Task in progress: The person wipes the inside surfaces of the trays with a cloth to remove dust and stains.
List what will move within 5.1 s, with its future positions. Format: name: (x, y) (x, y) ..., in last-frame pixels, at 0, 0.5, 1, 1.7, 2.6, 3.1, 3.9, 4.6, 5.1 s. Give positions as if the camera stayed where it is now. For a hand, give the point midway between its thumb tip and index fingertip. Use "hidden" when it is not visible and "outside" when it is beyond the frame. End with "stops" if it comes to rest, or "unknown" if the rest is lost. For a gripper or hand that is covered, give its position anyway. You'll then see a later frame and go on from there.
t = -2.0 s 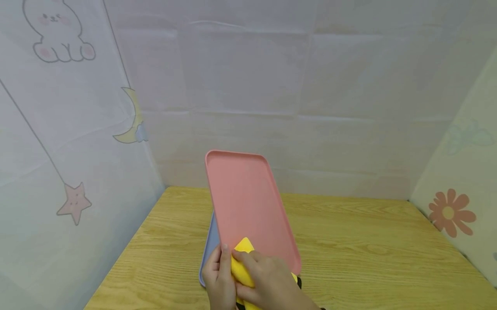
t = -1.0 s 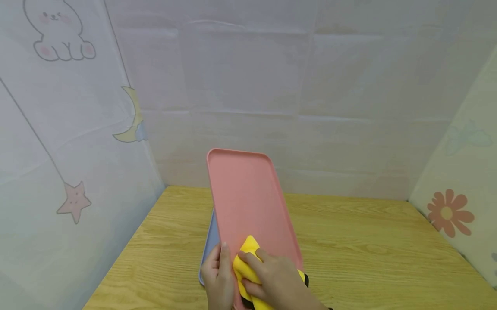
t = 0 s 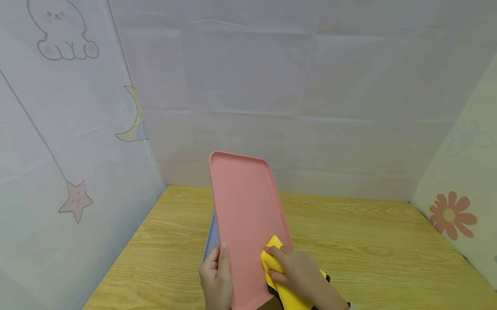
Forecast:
pink tray: (248, 220) (248, 220) (251, 221) (261, 224) (276, 229) (284, 232) (294, 235) (302, 235) (306, 234)
yellow and black cloth: (283, 273) (294, 275) (296, 276) (307, 275) (316, 273) (318, 275) stops
left hand: (234, 249) (233, 246) (236, 243) (246, 243) (259, 242) (266, 239) (275, 241) (282, 239) (287, 239)
right hand: (272, 263) (284, 261) (286, 260) (295, 255) (305, 248) (308, 249) (306, 251) stops

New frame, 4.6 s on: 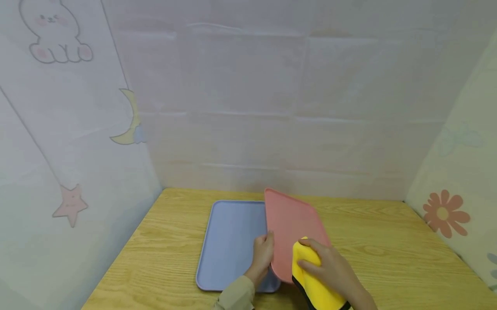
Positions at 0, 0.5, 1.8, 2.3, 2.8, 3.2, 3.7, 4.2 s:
pink tray: (298, 235) (303, 234) (313, 234) (315, 236) stops
left hand: (279, 240) (284, 240) (289, 241) (288, 239) unknown

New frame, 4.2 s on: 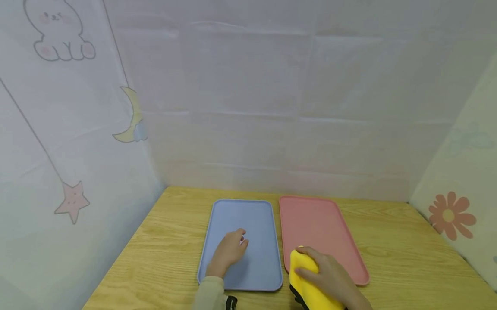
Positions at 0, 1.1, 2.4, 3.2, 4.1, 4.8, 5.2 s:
blue tray: (242, 241) (242, 241) (242, 243) (241, 245) (241, 234) (250, 241) (263, 247)
left hand: (252, 240) (216, 240) (208, 256) (213, 246) (215, 236) (227, 246) (241, 253)
right hand: (300, 260) (300, 262) (299, 264) (299, 265) (299, 261) (304, 257) (305, 244)

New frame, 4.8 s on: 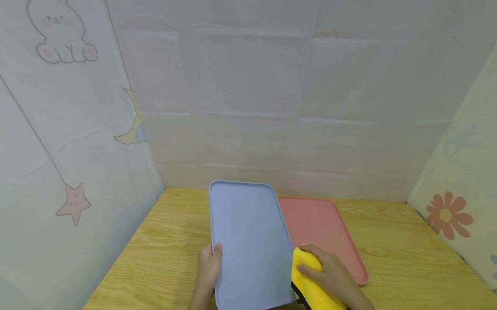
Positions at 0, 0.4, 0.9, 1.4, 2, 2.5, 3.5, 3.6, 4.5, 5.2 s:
blue tray: (250, 241) (263, 247) (280, 254) (299, 263) (307, 266) (309, 266) (297, 255) (293, 252) (275, 245) (276, 246)
yellow and black cloth: (312, 281) (315, 275) (308, 262) (301, 247) (301, 242) (300, 241) (288, 233) (290, 232) (304, 233) (302, 232)
left hand: (226, 247) (240, 253) (260, 263) (275, 272) (282, 276) (282, 276) (269, 263) (266, 260) (252, 250) (253, 251)
right hand: (304, 257) (305, 244) (299, 224) (293, 209) (293, 203) (290, 202) (279, 198) (281, 197) (301, 198) (303, 198)

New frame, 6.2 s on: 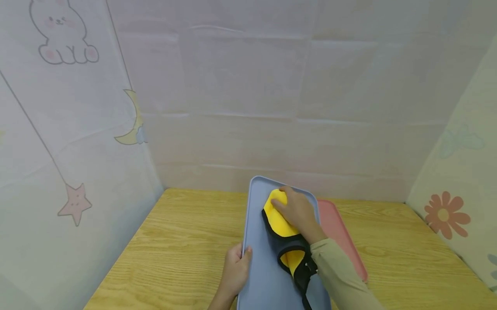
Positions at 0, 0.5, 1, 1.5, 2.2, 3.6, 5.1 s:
blue tray: (283, 245) (288, 246) (287, 246) (280, 245) (273, 245) (279, 246) (270, 244)
yellow and black cloth: (285, 232) (273, 236) (274, 235) (284, 236) (299, 240) (268, 248) (295, 252)
left hand: (259, 249) (261, 254) (261, 254) (258, 250) (252, 248) (251, 249) (245, 249)
right hand: (281, 196) (267, 197) (268, 199) (278, 202) (297, 206) (259, 211) (288, 220)

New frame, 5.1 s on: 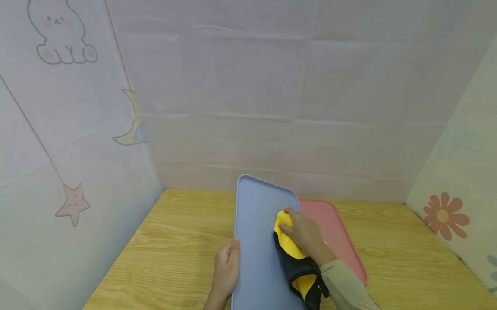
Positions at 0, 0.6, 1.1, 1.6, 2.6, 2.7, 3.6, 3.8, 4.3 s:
yellow and black cloth: (294, 253) (299, 254) (285, 257) (270, 257) (273, 258) (276, 257) (295, 258) (295, 259) (286, 259)
right hand: (287, 221) (294, 220) (280, 221) (262, 222) (262, 226) (264, 226) (287, 227) (287, 227) (278, 228)

